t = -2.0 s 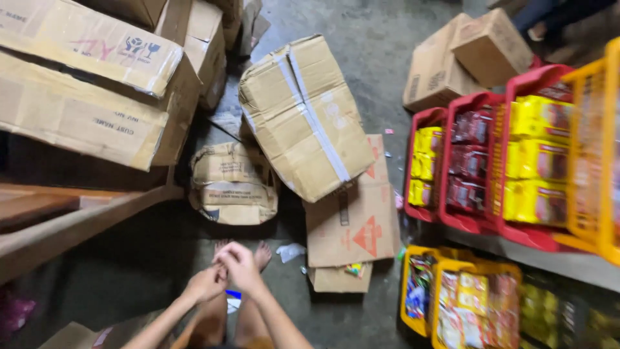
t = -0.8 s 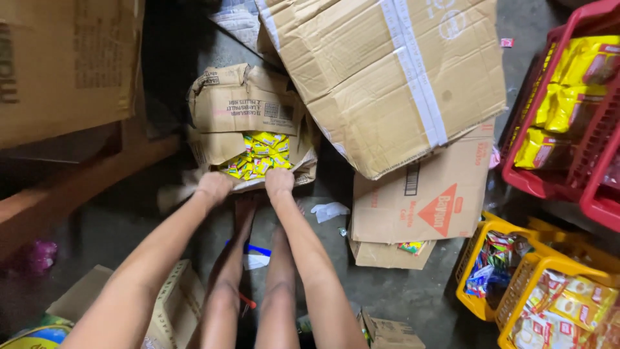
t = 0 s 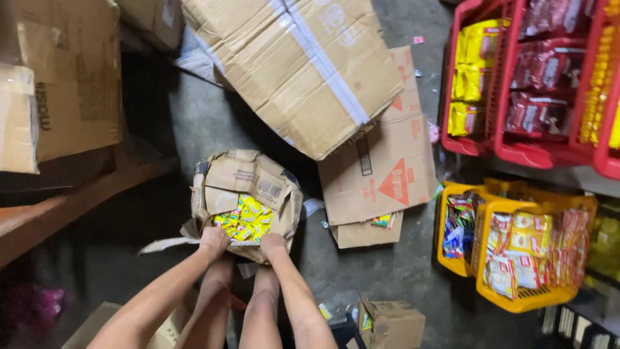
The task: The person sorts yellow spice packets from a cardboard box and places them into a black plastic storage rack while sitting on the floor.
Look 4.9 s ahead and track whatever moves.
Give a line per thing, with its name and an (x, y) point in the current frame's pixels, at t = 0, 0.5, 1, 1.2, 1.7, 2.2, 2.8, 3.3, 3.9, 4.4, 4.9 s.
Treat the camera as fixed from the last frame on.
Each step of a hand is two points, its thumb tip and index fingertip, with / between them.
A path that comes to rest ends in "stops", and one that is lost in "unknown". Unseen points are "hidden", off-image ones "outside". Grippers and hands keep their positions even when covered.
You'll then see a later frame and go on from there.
crumpled cardboard box of yellow packets: (246, 206) (253, 191) (252, 205) (250, 201) (263, 214) (309, 244) (509, 334) (614, 313) outside outside outside
left hand: (223, 234)/(222, 240) (227, 237)/(221, 241) (215, 198)/(188, 193) (201, 201)/(184, 190) (201, 214)/(204, 203) (243, 221)/(243, 217) (436, 243)/(436, 242) outside/(616, 264) (616, 257)/(608, 252) outside outside/(613, 333)
right hand: (265, 241)/(268, 244) (265, 238)/(269, 235) (273, 268)/(275, 270) (274, 270)/(275, 272) (296, 267)/(297, 268) (332, 312)/(335, 312) outside outside outside outside outside

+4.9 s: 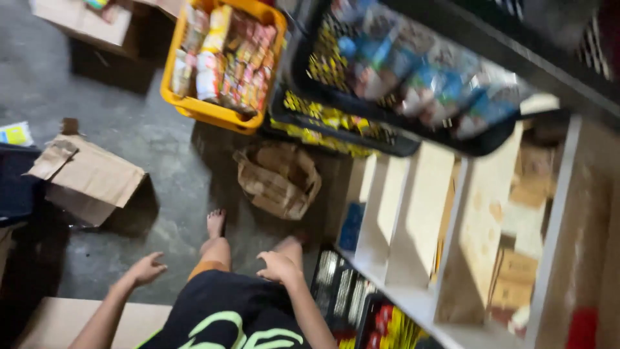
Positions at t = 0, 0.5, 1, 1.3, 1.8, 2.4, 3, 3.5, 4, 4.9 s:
crumpled cardboard box of yellow packets: (279, 180) (259, 188) (265, 186) (264, 183) (258, 186) (260, 181) (274, 161) (267, 159) (262, 156) (249, 185)
left hand: (171, 264)/(167, 247) (254, 216)/(255, 213) (310, 202)/(309, 197) (308, 195)/(305, 194) (265, 233)/(262, 233) (266, 194)/(273, 186) (258, 221)/(252, 209) (292, 178)/(290, 177) (291, 183)/(290, 175) (284, 226)/(284, 223)
right hand: (260, 272)/(260, 256) (297, 192)/(293, 191) (297, 190)/(298, 190) (292, 184)/(300, 184) (282, 165)/(292, 169) (291, 138)/(287, 130) (307, 111)/(314, 95) (281, 157)/(282, 143) unknown

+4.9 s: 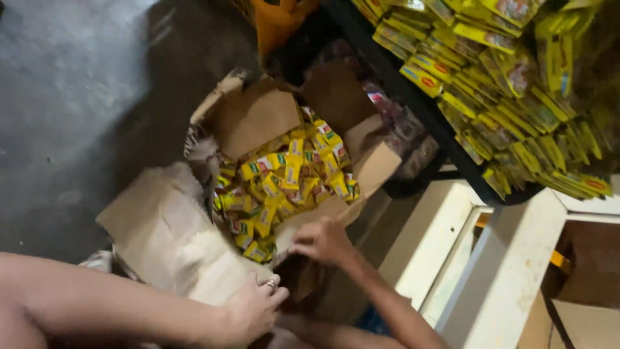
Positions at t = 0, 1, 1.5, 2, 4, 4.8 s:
crumpled cardboard box of yellow packets: (276, 184) (277, 201) (268, 197) (283, 223) (313, 238) (313, 238)
strip of yellow spice packets: hidden hidden hidden hidden (488, 116) (429, 37)
left hand: (262, 315)/(265, 309) (275, 146)/(269, 129) (156, 89)/(147, 83) (231, 164)/(211, 145) (419, 36)/(446, 14) outside
right hand: (292, 248)/(297, 242) (297, 242)/(297, 231) (346, 300)/(337, 293) unknown

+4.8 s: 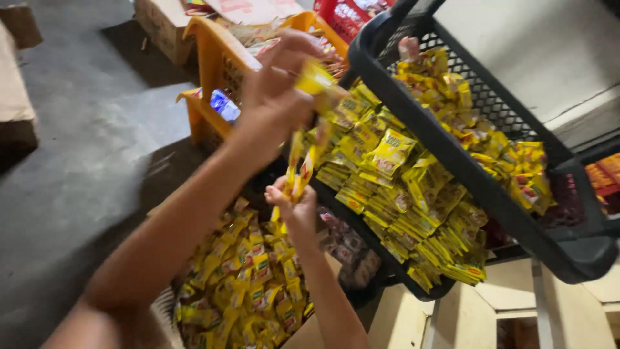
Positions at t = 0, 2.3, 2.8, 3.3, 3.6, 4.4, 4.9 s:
clear plastic wrapper: (409, 48) (493, 173) hidden hidden hidden hidden hidden
strip of yellow spice packets: hidden hidden (257, 260) (313, 211) (354, 173) (320, 166) (385, 191)
left hand: (314, 111)/(318, 58) (274, 213)/(275, 178) (258, 260)/(262, 253) (345, 185)/(344, 191) (360, 183)/(359, 154) (318, 118)/(323, 79) (361, 230)/(375, 159)
right hand: (274, 191)/(275, 191) (470, 172)/(460, 154) outside (325, 205)/(353, 161) (370, 179)/(397, 148) (320, 203)/(326, 199) (411, 194)/(412, 175)

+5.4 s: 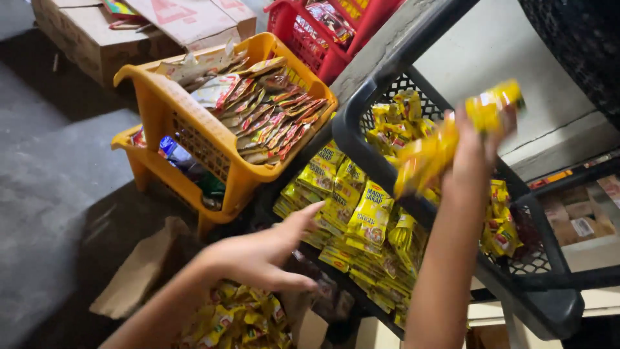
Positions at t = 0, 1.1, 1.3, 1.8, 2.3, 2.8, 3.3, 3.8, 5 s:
strip of yellow spice packets: hidden hidden hidden (260, 267) (309, 216) (315, 214) (311, 198) (250, 166) (307, 237)
left hand: (308, 289)/(316, 198) (276, 228)/(263, 201) (280, 226)/(269, 197) (274, 263)/(298, 231) (308, 211)/(347, 194) (296, 202)/(346, 164) (311, 186)/(335, 152) (212, 118)/(223, 76) (293, 218)/(310, 162)
right hand: (456, 118)/(504, 104) (240, 329)/(242, 324) (239, 338)/(238, 314) (291, 261)/(287, 226) (312, 214)/(339, 186) (329, 212)/(346, 187) (283, 250)/(285, 227) (257, 237)/(260, 223) (239, 289)/(288, 252)

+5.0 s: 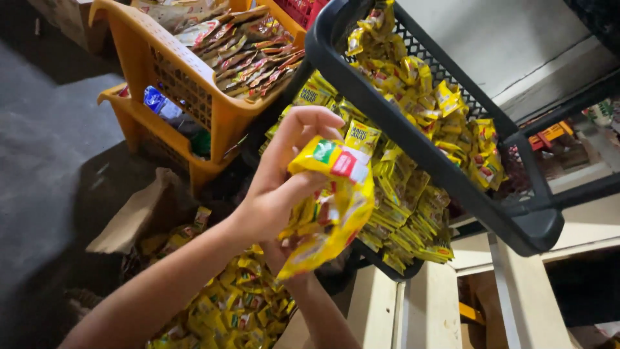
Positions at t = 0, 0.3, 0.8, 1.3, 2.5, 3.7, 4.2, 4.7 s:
strip of yellow spice packets: (327, 204) (337, 287) (408, 249) (353, 228) (442, 141) hidden hidden hidden
strip of yellow spice packets: hidden hidden hidden hidden hidden (452, 12) (516, 80) (298, 108)
left hand: (317, 186)/(335, 125) (370, 301)/(388, 254) (455, 201)/(494, 166) (396, 225)/(416, 166) (416, 194)/(454, 83) (355, 144)/(342, 55) (416, 95)/(423, 60) (276, 96)/(318, 63)
right hand: (260, 254)/(305, 217) (310, 263)/(334, 236) (471, 231)/(479, 217) (384, 210)/(405, 188) (440, 135)/(459, 133) (546, 11)/(539, 15) unknown

